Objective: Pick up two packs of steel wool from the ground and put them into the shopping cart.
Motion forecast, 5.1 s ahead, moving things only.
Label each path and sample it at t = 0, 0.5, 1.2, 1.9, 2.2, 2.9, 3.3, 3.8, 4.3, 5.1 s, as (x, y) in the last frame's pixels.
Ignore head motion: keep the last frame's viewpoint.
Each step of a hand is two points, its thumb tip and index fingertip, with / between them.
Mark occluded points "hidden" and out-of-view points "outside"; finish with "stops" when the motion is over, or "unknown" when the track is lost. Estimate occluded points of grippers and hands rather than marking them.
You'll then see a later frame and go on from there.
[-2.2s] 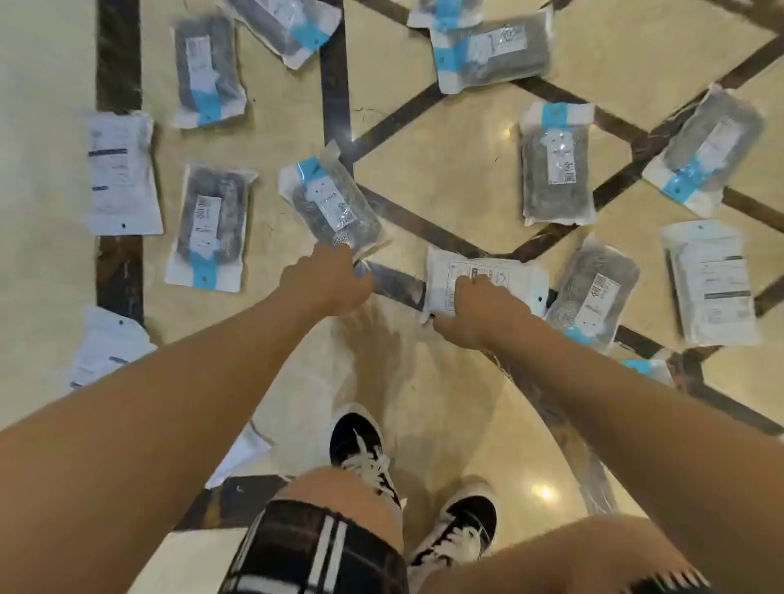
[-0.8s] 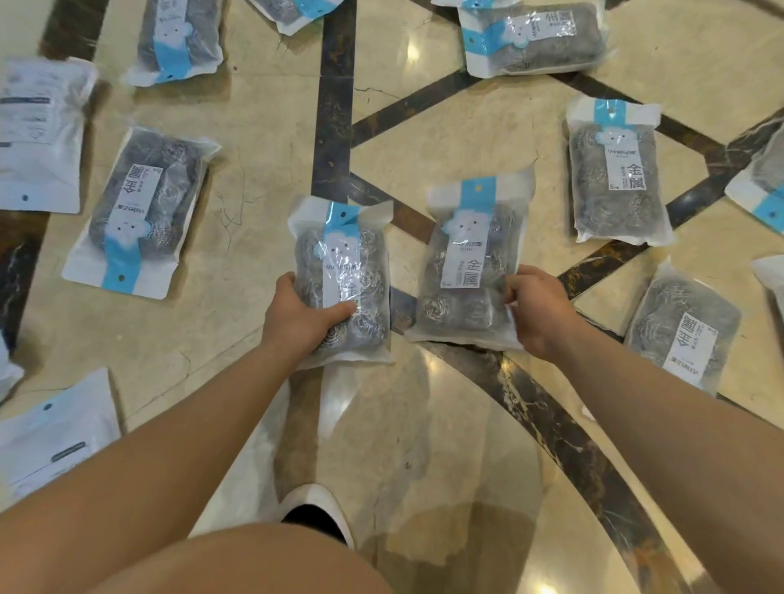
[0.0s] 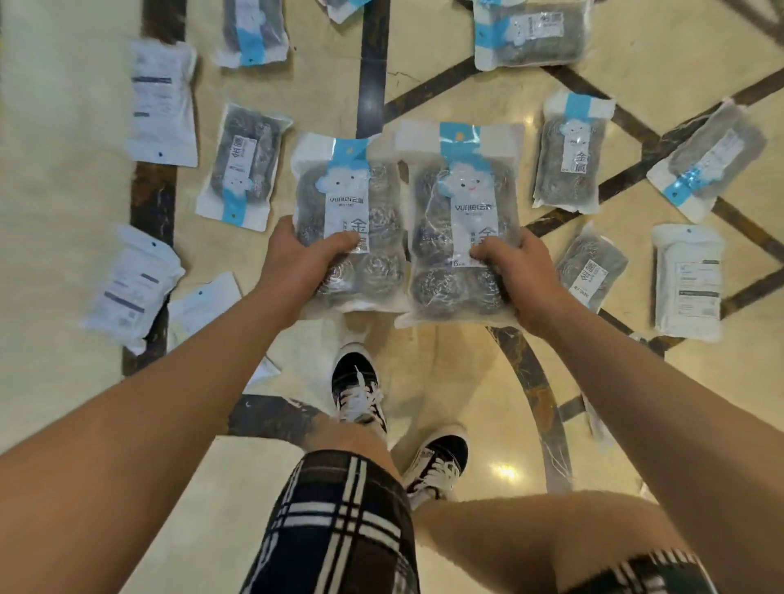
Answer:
steel wool pack with blue label: (349, 223) hidden hidden hidden hidden outside outside stops
steel wool pack with blue label: (462, 220) hidden hidden hidden hidden outside outside stops

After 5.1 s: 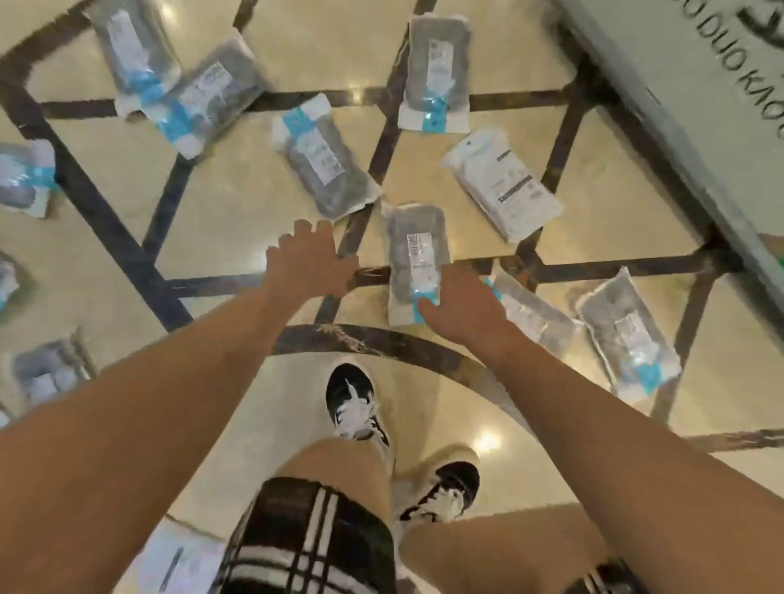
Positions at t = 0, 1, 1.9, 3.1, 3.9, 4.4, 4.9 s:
steel wool pack with blue label: (326, 157) (325, 222) (335, 277) hidden hidden hidden outside
steel wool pack with blue label: (416, 261) (425, 227) (422, 262) hidden hidden hidden outside
left hand: (355, 248)/(318, 233) (331, 243)/(310, 235) (340, 297)/(318, 297) unknown
right hand: (417, 295)/(440, 274) (415, 231)/(456, 221) (409, 281)/(431, 268) unknown

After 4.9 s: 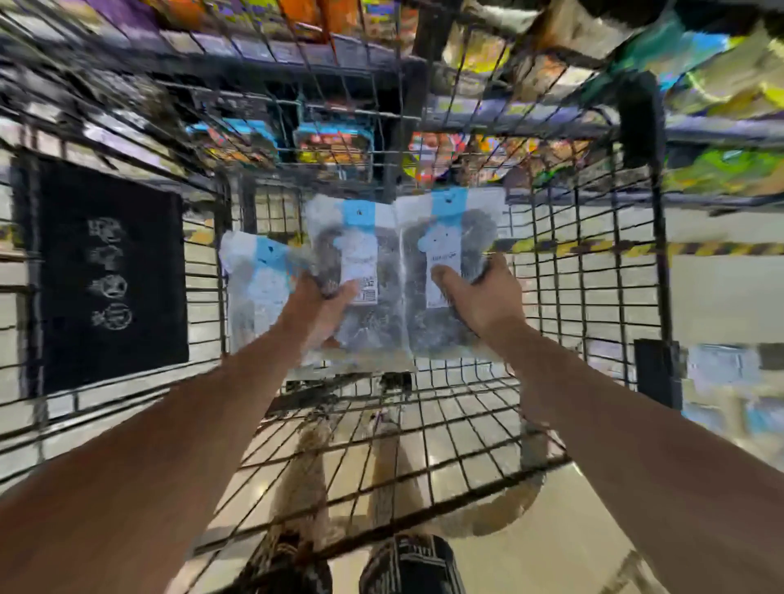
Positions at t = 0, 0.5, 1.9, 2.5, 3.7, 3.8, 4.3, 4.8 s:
steel wool pack with blue label: (450, 272) (467, 279) (472, 299) stops
left hand: (357, 283)/(338, 293) (361, 320)/(340, 275) unknown
right hand: (445, 268)/(473, 271) (488, 302)/(495, 284) unknown

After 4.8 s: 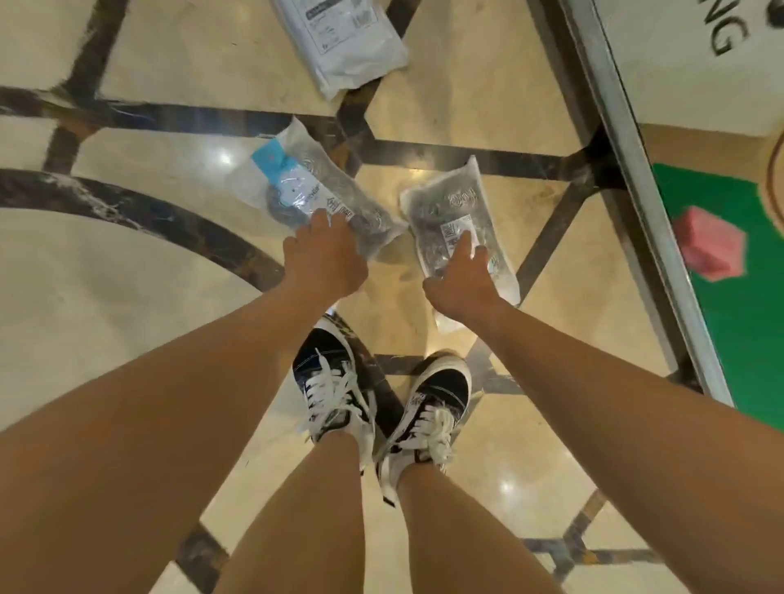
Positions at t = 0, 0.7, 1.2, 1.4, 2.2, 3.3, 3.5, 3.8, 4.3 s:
steel wool pack with blue label: (318, 196) (324, 211) (326, 222) (288, 138) hidden hidden hidden hidden outside
steel wool pack with blue label: (459, 239) (468, 282) (501, 228) (547, 113) hidden hidden hidden hidden outside
left hand: (354, 253)/(335, 224) (333, 244)/(291, 228) (352, 246)/(305, 243) (322, 220)/(238, 192) unknown
right hand: (421, 283)/(463, 235) (448, 272)/(494, 299) (479, 240)/(502, 237) (544, 155)/(607, 109) unknown

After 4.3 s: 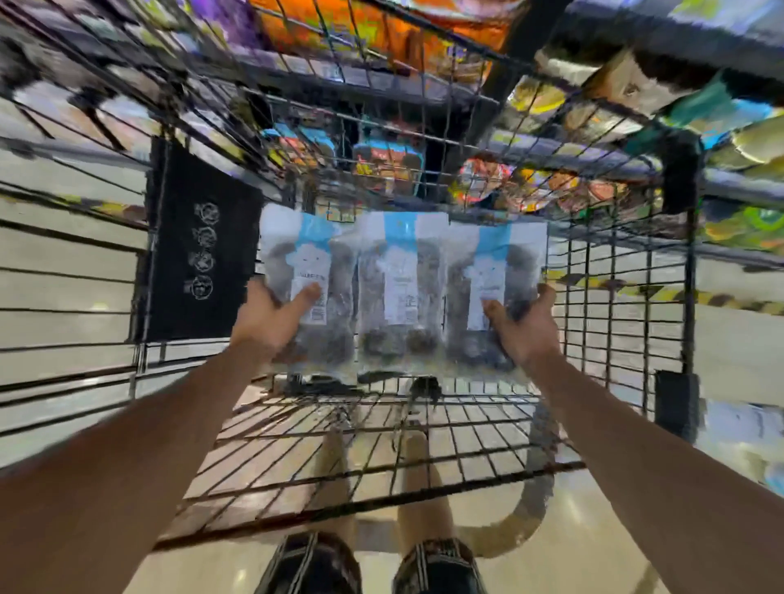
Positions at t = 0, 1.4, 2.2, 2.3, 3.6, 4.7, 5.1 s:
steel wool pack with blue label: (309, 291) (336, 364) stops
steel wool pack with blue label: (494, 300) (508, 314) stops
left hand: (324, 284)/(283, 295) (544, 209)/outside unknown

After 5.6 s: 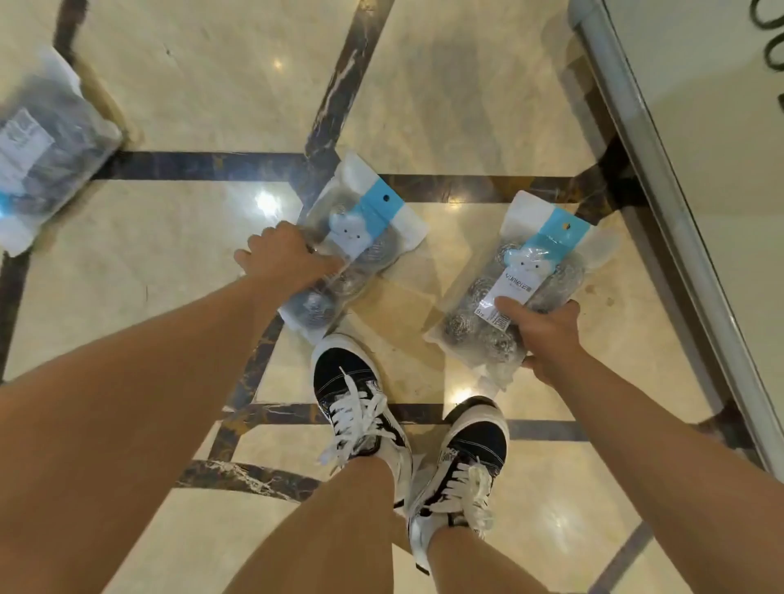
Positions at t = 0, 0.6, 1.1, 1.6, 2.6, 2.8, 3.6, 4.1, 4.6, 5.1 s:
steel wool pack with blue label: (350, 245) (129, 221) hidden hidden hidden hidden outside outside outside hidden
steel wool pack with blue label: (521, 288) (532, 156) hidden hidden hidden hidden outside outside outside hidden
left hand: (340, 258)/(295, 246) (73, 187)/(107, 217) unknown
right hand: (498, 299)/(541, 302) (532, 204)/(570, 133) unknown

